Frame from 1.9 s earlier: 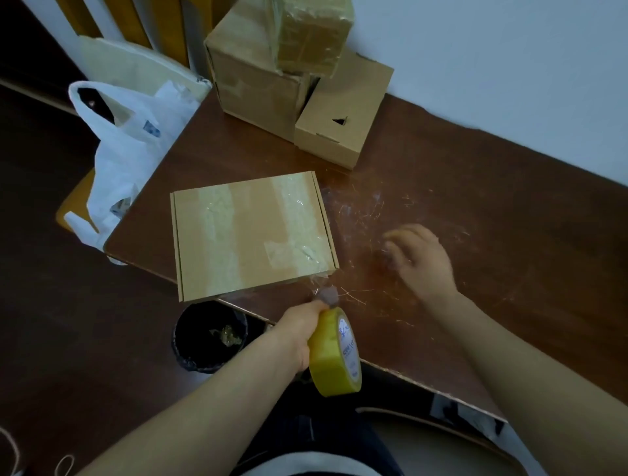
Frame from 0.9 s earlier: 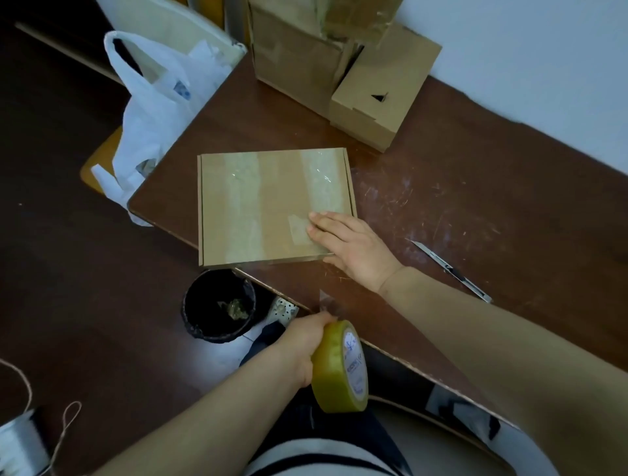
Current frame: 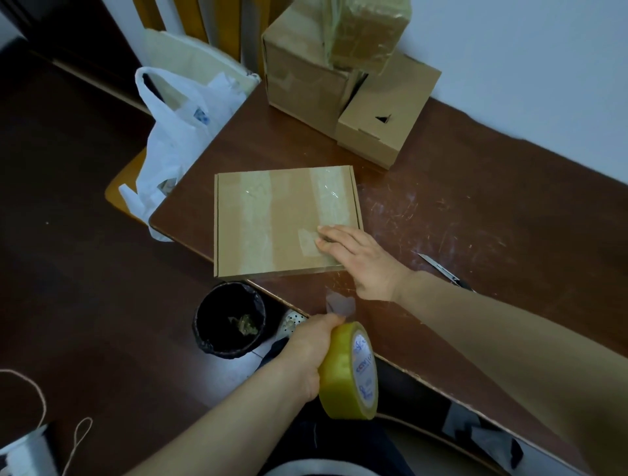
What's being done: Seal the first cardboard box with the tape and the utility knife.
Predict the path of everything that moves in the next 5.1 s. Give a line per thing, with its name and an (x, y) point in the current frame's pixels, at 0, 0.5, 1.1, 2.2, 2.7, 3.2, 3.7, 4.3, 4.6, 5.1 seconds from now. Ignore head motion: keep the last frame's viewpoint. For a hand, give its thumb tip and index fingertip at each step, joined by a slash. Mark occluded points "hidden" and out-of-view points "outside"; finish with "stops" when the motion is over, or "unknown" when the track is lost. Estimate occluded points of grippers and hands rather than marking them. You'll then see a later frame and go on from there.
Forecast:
yellowish roll of packing tape: (348, 370) (362, 339) (446, 353) (489, 344) (501, 338) (511, 331) (527, 340) (514, 362) (503, 371) (521, 372)
left hand: (347, 315)/(352, 322) (370, 283)/(370, 296) (477, 297)/(471, 306) (523, 297)/(502, 308) (527, 314)/(511, 313) (538, 323)/(498, 307) (562, 343)/(510, 283) (543, 337)/(561, 335) (515, 339)/(527, 339) (475, 296)/(458, 296)
right hand: (361, 273)/(319, 238) (406, 263)/(402, 277) (461, 336)/(472, 291) (509, 323)/(500, 317) (521, 320)/(519, 319) (530, 323)/(537, 325) (543, 336)/(549, 327) (525, 339)/(563, 315) (534, 343)/(536, 345) (488, 348)/(570, 328)

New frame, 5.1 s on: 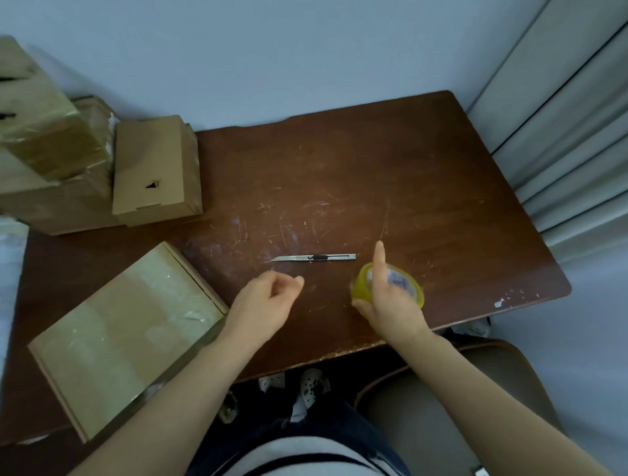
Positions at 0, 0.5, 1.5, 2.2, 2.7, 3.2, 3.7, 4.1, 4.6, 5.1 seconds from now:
flat cardboard box with tape strips: (128, 339) (128, 339) (128, 339) (158, 326) (199, 311) (188, 313) stops
yellowish roll of packing tape: (387, 290) (379, 291) (379, 291) (379, 291) (379, 291) (363, 282) (277, 296) (166, 348) (151, 378) (167, 382)
left hand: (301, 275)/(295, 282) (142, 330)/(139, 309) (119, 293)/(96, 270) (92, 328)/(44, 331) (135, 311)/(87, 321) (284, 285)/(288, 252) (250, 289)/(243, 277) (95, 258)/(91, 276) (128, 275)/(120, 288) (126, 296)/(130, 287)
right hand: (351, 296)/(381, 240) (271, 289)/(259, 259) (170, 308)/(168, 275) (224, 285)/(223, 280) (311, 289)/(310, 267) (350, 317)/(358, 315) (264, 333)/(283, 330) (135, 354)/(159, 357) (121, 356)/(149, 380) (146, 356)/(156, 377)

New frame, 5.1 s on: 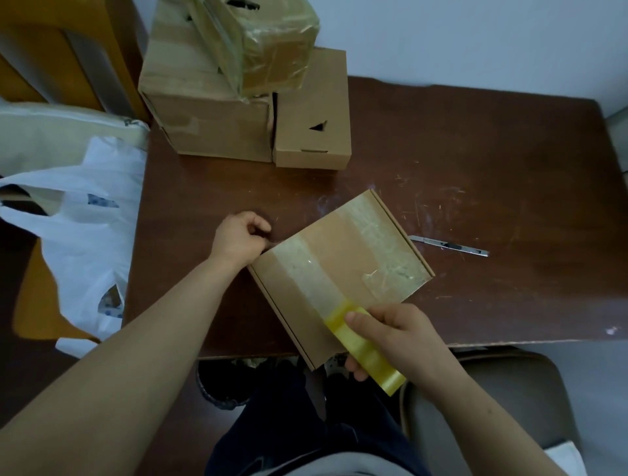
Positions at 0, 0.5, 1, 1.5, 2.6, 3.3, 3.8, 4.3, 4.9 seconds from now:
flat cardboard box with tape strips: (341, 275) (341, 275) (356, 284) (376, 325) (376, 325) (376, 325) (383, 342) (372, 306) (326, 262)
yellowish roll of packing tape: (364, 347) (361, 339) (356, 336) (396, 402) (360, 403) (357, 397) (382, 408) (383, 368) (366, 367)
left hand: (259, 239)/(269, 230) (290, 235)/(288, 235) (307, 232)/(286, 237) (311, 266)/(299, 230) (365, 303)/(320, 260) (363, 398)/(325, 296) (337, 390)/(319, 311) (309, 360)/(296, 241) (285, 281)/(274, 199)
right hand: (344, 316)/(348, 339) (337, 289)/(342, 327) (331, 289)/(343, 318) (381, 365)/(389, 396) (338, 357)/(339, 372) (334, 356)/(336, 374) (354, 372)/(361, 388) (345, 317)/(356, 369) (334, 331)/(344, 357)

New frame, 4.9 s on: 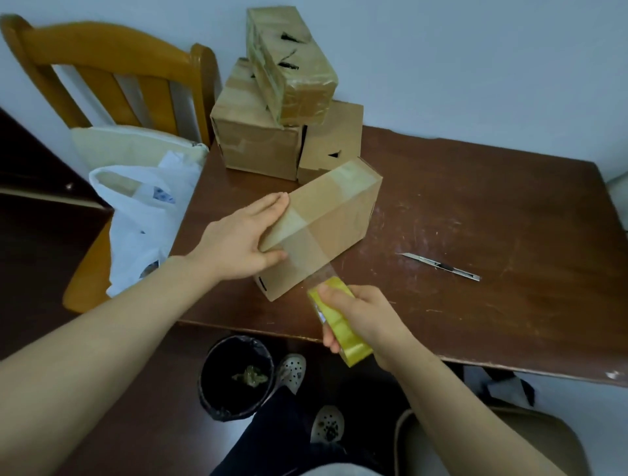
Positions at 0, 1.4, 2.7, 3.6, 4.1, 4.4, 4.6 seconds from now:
flat cardboard box with tape strips: (317, 229) (343, 272) (339, 272) (328, 248) (317, 232) (340, 270) (336, 265)
yellowish roll of packing tape: (341, 321) (350, 378) (338, 385) (325, 236) (338, 274) (337, 305) (318, 274)
left hand: (288, 252)/(289, 189) (316, 346)/(296, 252) (339, 327)/(343, 276) (302, 287)/(260, 206) (282, 244)/(266, 198) (295, 266)/(287, 240) (282, 249)/(275, 232)
right hand: (318, 286)/(324, 312) (335, 336)/(335, 365) (321, 341)/(321, 363) (306, 204)/(307, 232) (307, 238)/(318, 266) (319, 291)/(311, 298) (305, 252)/(303, 268)

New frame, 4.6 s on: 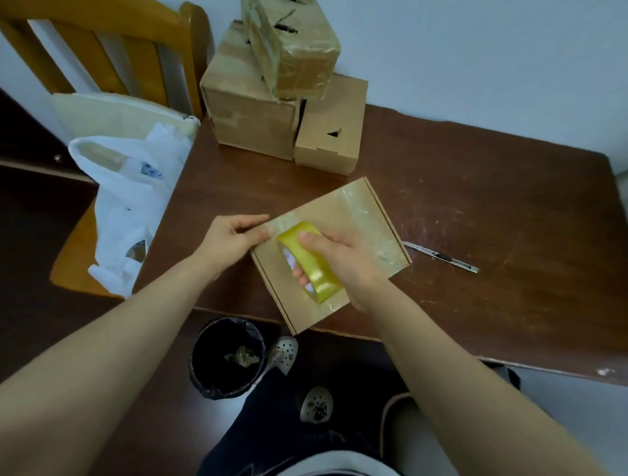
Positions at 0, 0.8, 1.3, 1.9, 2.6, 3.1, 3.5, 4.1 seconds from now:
flat cardboard box with tape strips: (330, 252) (338, 263) (338, 263) (338, 263) (338, 263) (338, 263) (338, 263) (340, 249)
yellowish roll of packing tape: (310, 261) (354, 350) (335, 376) (328, 371) (328, 379) (325, 376) (326, 378) (350, 315)
left hand: (273, 233)/(267, 214) (318, 329)/(278, 235) (317, 336)/(286, 236) (334, 224)/(308, 189) (353, 293)/(326, 250) (333, 282)/(314, 245) (287, 342)/(306, 305) (292, 323)/(317, 242)
right hand: (296, 237)/(294, 254) (333, 310)/(341, 345) (321, 333)/(321, 363) (317, 326)/(315, 356) (319, 332)/(314, 355) (310, 329)/(308, 354) (312, 330)/(309, 350) (338, 293)/(318, 302)

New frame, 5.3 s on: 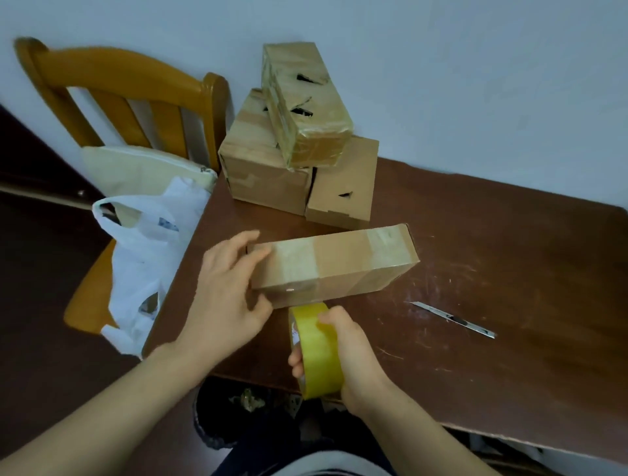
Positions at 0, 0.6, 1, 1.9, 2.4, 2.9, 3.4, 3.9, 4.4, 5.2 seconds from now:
flat cardboard box with tape strips: (332, 265) (330, 258) (330, 258) (330, 258) (330, 258) (330, 258) (330, 258) (330, 258) (330, 258) (348, 271)
yellowish roll of packing tape: (315, 350) (313, 335) (309, 323) (300, 324) (296, 322) (286, 323) (286, 324) (265, 356) (265, 347) (226, 333)
silver utility knife: (453, 319) (453, 319) (442, 304) (322, 272) (331, 286) (337, 298) (376, 331) (383, 343) stops
left hand: (272, 300)/(273, 262) (301, 297)/(305, 295) (307, 274)/(312, 279) (293, 276)/(298, 276) (289, 273)/(293, 277) (285, 272)/(287, 276) (286, 272)/(289, 278) (275, 300)/(275, 308) (269, 289)/(265, 301) (230, 258)/(231, 261)
right hand: (315, 317)/(291, 337) (344, 303)/(340, 333) (453, 317)/(451, 303) (320, 267)/(318, 270) (335, 269)/(328, 274) (351, 291)/(350, 293) (371, 321)/(364, 309) (278, 257)/(276, 215) (271, 264)/(274, 219) (314, 294)/(292, 249)

